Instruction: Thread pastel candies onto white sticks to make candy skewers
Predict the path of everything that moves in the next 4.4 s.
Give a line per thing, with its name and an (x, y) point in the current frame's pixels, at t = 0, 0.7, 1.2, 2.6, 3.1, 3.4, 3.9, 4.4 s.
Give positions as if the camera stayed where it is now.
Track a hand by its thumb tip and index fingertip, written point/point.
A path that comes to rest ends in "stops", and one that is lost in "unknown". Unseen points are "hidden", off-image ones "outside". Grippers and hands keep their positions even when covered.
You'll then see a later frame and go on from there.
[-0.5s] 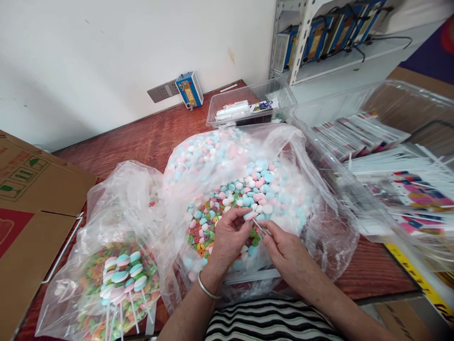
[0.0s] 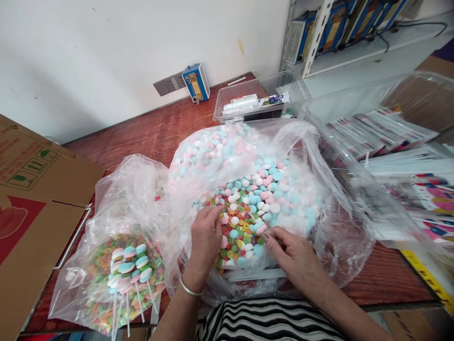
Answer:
white stick with pastel candy: (263, 231) (253, 234) (261, 229) (268, 230) (264, 233) (264, 232) (259, 228) (261, 229)
small gummy ring candy: hidden hidden hidden hidden (248, 216) (250, 219) (250, 213) (259, 225)
left hand: (219, 216)/(227, 207) (224, 217)/(229, 213) (240, 208)/(244, 210) (246, 215)/(249, 218) (251, 215)/(250, 215) (254, 218)/(250, 217) (250, 208)/(253, 209) (259, 215)/(265, 217)
right hand: (266, 235)/(269, 250) (258, 237)/(261, 248) (265, 233)/(265, 244) (272, 233)/(276, 248) (268, 236)/(270, 251) (268, 237)/(269, 251) (267, 238)/(257, 228) (264, 234)/(250, 226)

